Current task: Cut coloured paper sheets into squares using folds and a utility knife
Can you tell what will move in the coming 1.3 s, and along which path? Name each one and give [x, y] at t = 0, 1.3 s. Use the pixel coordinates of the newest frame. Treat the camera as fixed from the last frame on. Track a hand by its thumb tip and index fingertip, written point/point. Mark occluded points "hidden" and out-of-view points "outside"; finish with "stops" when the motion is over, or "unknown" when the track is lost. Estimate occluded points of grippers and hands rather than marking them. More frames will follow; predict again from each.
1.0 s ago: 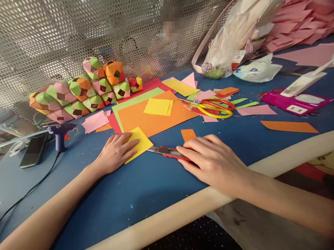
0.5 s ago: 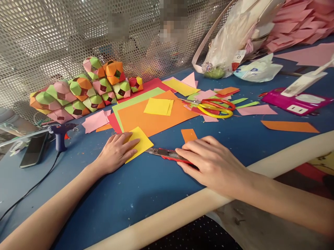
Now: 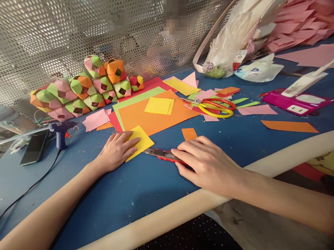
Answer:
red utility knife: [168, 156] [159, 161]
right hand: [178, 158]/[174, 157] [170, 165]/[165, 162]

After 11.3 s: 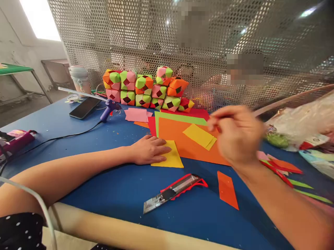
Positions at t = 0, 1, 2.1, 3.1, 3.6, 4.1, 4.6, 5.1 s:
yellow paper piece: [167, 154] [167, 141] [163, 142] [156, 139] [153, 138] hidden hidden hidden
yellow paper square: hidden [168, 158] [168, 158] [168, 158] [169, 142] [184, 116] [168, 133] [161, 128]
small stack of yellow paper squares: [200, 136] [200, 136] [177, 125] [159, 126] [156, 125] [159, 134] hidden hidden
left hand: [166, 159]/[170, 150] [157, 137]/[159, 127] [157, 122]/[160, 126] [149, 125]/[145, 114] [146, 124]/[143, 114] [151, 126]/[153, 117] [159, 129]/[161, 125] [152, 130]/[154, 125]
right hand: [205, 118]/[198, 121] [175, 130]/[173, 125] [174, 135]/[167, 136] [168, 136]/[166, 125] [173, 140]/[167, 129] [190, 116]/[186, 114] [170, 128]/[171, 126] [170, 131]/[170, 129]

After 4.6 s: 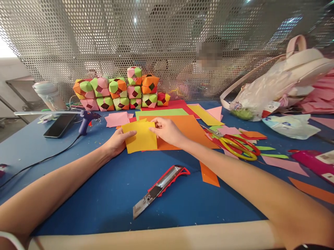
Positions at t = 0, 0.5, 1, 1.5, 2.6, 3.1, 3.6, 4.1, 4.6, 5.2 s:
yellow paper square: [141, 136] [135, 133] [115, 114] [118, 117] stops
large orange paper sheet: [182, 129] [182, 129] [182, 129] [180, 130] [175, 128] [174, 129] [180, 135] [178, 138] [173, 142] [173, 146]
left hand: [138, 132]/[141, 127] [133, 134]/[135, 128] [113, 116]/[111, 107] [114, 119]/[112, 105] [138, 126]/[137, 120] [133, 124]/[137, 119] [142, 129]/[143, 116] [140, 132]/[142, 121] [141, 134]/[144, 125] [131, 139]/[138, 137]
right hand: [149, 128]/[151, 126] [152, 130]/[152, 128] [149, 134]/[148, 136] [149, 134]/[148, 136] [142, 152]/[138, 136] [142, 148]/[138, 135] [158, 118]/[154, 117] [154, 125]/[151, 126] [160, 124]/[158, 123] [164, 150]/[158, 152]

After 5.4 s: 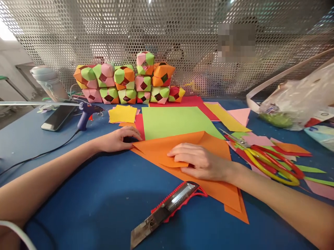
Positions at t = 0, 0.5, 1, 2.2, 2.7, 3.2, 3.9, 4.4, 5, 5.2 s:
large orange paper sheet: [190, 161] [195, 162] [193, 162] [196, 157] [196, 156] [198, 157] [198, 158] [197, 162] stops
left hand: [135, 146]/[143, 142] [131, 150]/[138, 145] [132, 148]/[135, 146] [134, 137]/[136, 136] [134, 135]/[136, 135] [134, 136]/[135, 135] [135, 135]/[135, 136] [134, 130]/[136, 135] [139, 137]/[139, 139] [138, 137]/[139, 138]
right hand: [181, 163]/[175, 166] [189, 166]/[174, 166] [191, 167]/[180, 170] [189, 159]/[181, 164] [191, 165]/[187, 173] [191, 172]/[188, 180] [191, 176]/[189, 181] [190, 176]/[188, 184] stops

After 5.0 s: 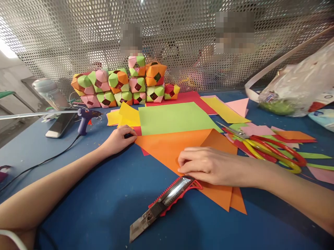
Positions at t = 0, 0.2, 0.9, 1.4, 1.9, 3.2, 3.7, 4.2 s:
left hand: [136, 138]/[136, 139] [135, 137]/[136, 139] [134, 137]/[136, 139] [134, 138]/[137, 138] [134, 137]/[137, 142] [164, 168]/[158, 154] [160, 155]/[142, 146] [165, 157]/[144, 145]

